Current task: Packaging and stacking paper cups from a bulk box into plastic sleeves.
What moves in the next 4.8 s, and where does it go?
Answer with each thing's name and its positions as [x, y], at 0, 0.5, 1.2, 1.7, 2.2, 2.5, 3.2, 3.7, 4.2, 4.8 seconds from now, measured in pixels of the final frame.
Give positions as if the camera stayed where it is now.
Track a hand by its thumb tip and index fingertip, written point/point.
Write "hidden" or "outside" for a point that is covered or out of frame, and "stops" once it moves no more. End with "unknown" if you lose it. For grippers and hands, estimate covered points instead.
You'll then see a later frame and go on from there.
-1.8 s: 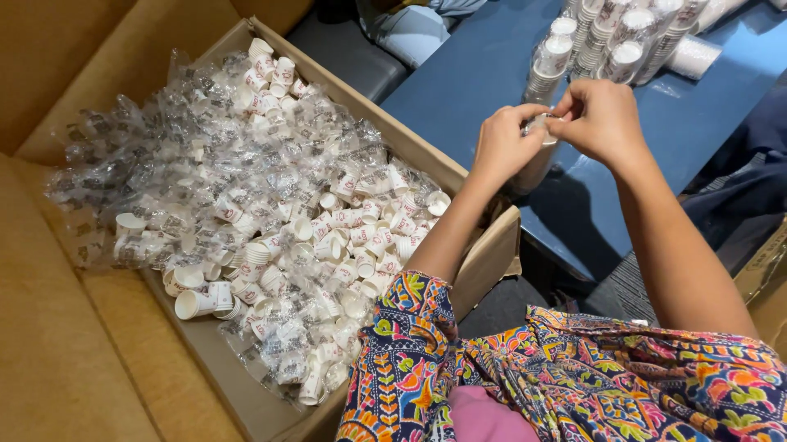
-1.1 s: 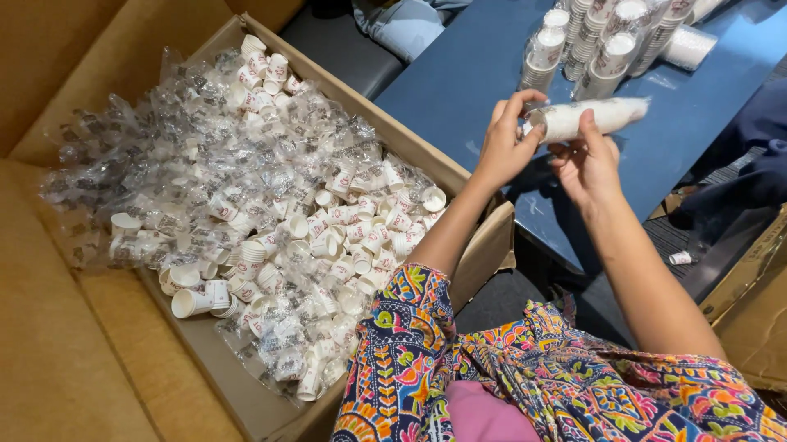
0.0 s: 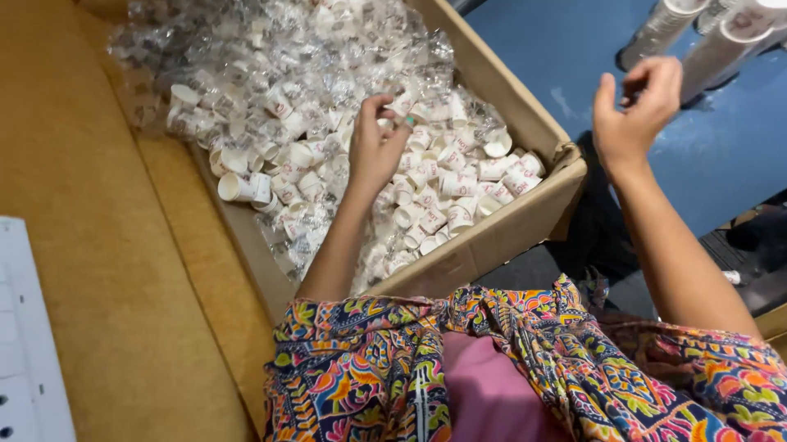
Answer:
unwrapped stack of paper cups: hidden hidden hidden [349, 139] [345, 148] [345, 151] [356, 154] [342, 136] [307, 132] [292, 124]
white paper cup with red print: hidden [359, 132] [388, 108] [341, 112] [337, 114] [359, 105] [339, 121] [337, 110] hidden hidden
left hand: [408, 126]/[388, 99] [377, 161]/[371, 156] [355, 140]/[349, 139] [363, 132]/[343, 120] [330, 146]/[323, 106] [326, 124]/[336, 112] [339, 140]/[340, 127] [341, 129]/[343, 115] [291, 131]/[302, 127] [271, 128]/[287, 122]
right hand: [614, 88]/[631, 84] [389, 136]/[380, 127] [388, 120]/[377, 89] [350, 105]/[343, 94] [417, 178]/[389, 169] [381, 166]/[362, 133] [339, 131]/[327, 107] [339, 117]/[320, 89] [363, 123]/[363, 123] [387, 120]/[354, 93]

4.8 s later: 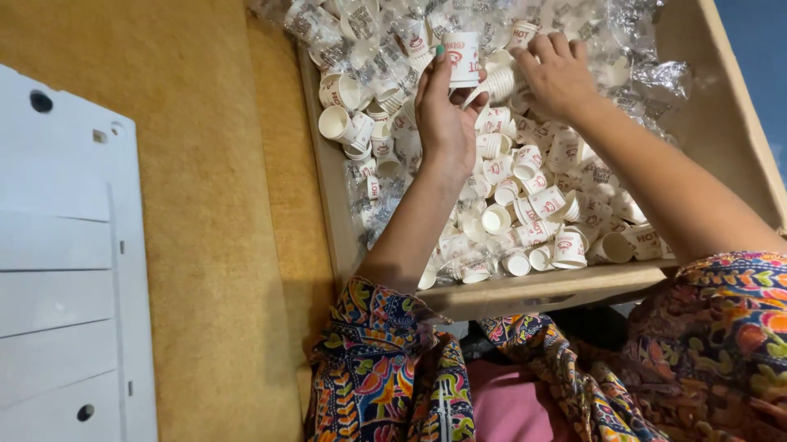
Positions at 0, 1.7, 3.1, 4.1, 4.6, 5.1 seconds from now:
unwrapped stack of paper cups: [461, 60] [496, 66] [514, 91] [508, 79] [501, 69] [512, 85]
left hand: [439, 56]/[454, 55] [478, 58]/[489, 57] [515, 84]/[512, 73] [489, 66]/[497, 64] [477, 58]/[486, 55] [496, 70]/[501, 73]
right hand: [536, 92]/[517, 45] [736, 79]/[744, 41] [536, 117]/[545, 102] [535, 17]/[495, 15] [396, 79]/[381, 49] [533, 137]/[527, 107]

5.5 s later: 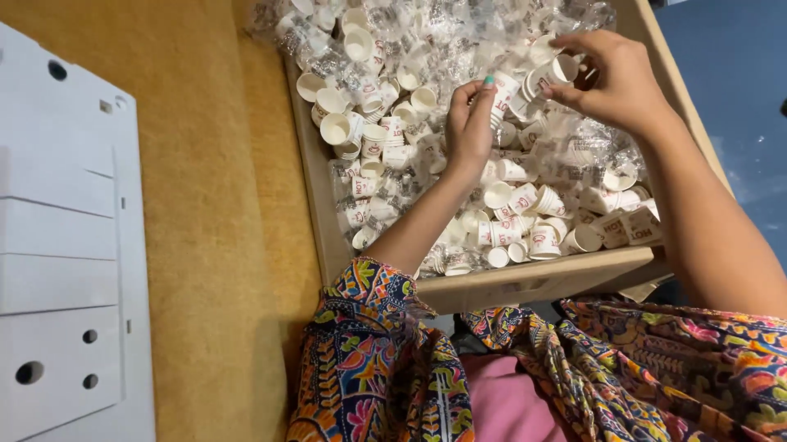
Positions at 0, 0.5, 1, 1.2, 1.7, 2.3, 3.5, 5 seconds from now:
unwrapped stack of paper cups: [499, 99] [509, 111] [512, 113] [502, 107] [498, 157] [502, 105] [522, 100] [522, 120]
white paper cup with red print: [552, 75] [536, 88] [522, 89] hidden hidden hidden hidden hidden
left hand: [488, 85]/[488, 86] [504, 90]/[509, 84] [515, 89]/[515, 95] [516, 90]/[501, 96] [512, 156]/[497, 164] [506, 95]/[506, 82] [508, 80]/[521, 81] [532, 102]/[533, 108]
right hand: [550, 93]/[555, 45] [540, 99]/[538, 67] [537, 89]/[514, 56] [530, 108]/[513, 60] [526, 141]/[521, 145] [546, 71]/[548, 50] [545, 89]/[556, 85] [581, 41]/[573, 56]

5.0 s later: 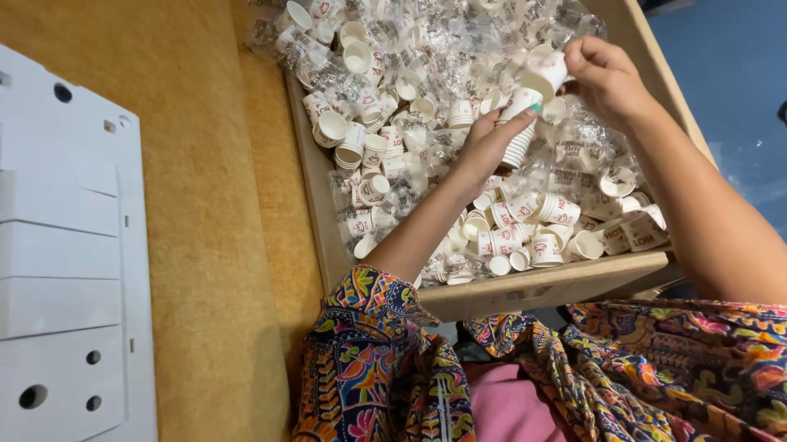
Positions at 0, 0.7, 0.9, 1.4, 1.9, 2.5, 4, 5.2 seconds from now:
unwrapped stack of paper cups: [518, 128] [503, 113] [507, 117] [512, 124] [522, 139] [519, 119] stops
left hand: [527, 109]/[529, 115] [503, 90]/[510, 103] [509, 95]/[516, 106] [515, 100]/[519, 117] [533, 116]/[536, 132] [520, 97]/[528, 110] [521, 100]/[528, 118] [522, 99]/[520, 101]
right hand: [572, 49]/[566, 63] [557, 162]/[566, 166] [534, 149]/[540, 140] [550, 105]/[553, 112] [553, 99]/[547, 99] [553, 151]/[542, 134] [528, 186]/[536, 158] [574, 68]/[569, 52]

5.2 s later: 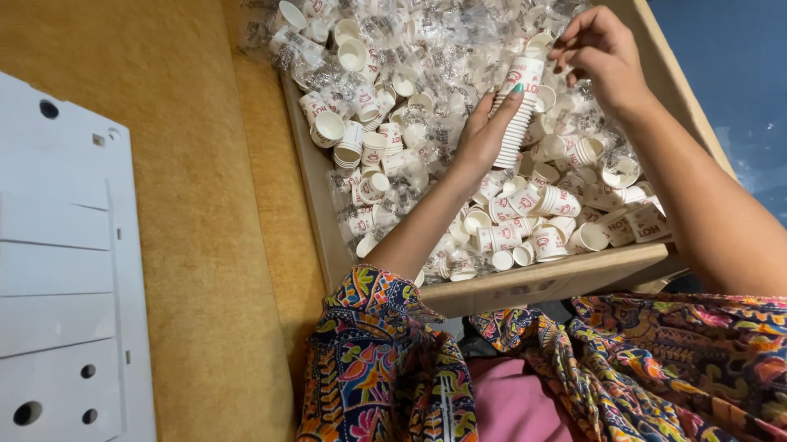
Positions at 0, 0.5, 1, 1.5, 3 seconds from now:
white paper cup with red print: hidden hidden [546, 53] [526, 83] hidden
left hand: [517, 94]/[516, 95] [522, 103]/[527, 102] [524, 107]/[523, 112] [522, 108]/[515, 97] [512, 93]/[516, 93]
right hand: [570, 60]/[564, 43] [543, 102]/[557, 87] [556, 68]/[574, 71] [574, 44]/[568, 59] [565, 73]/[554, 67]

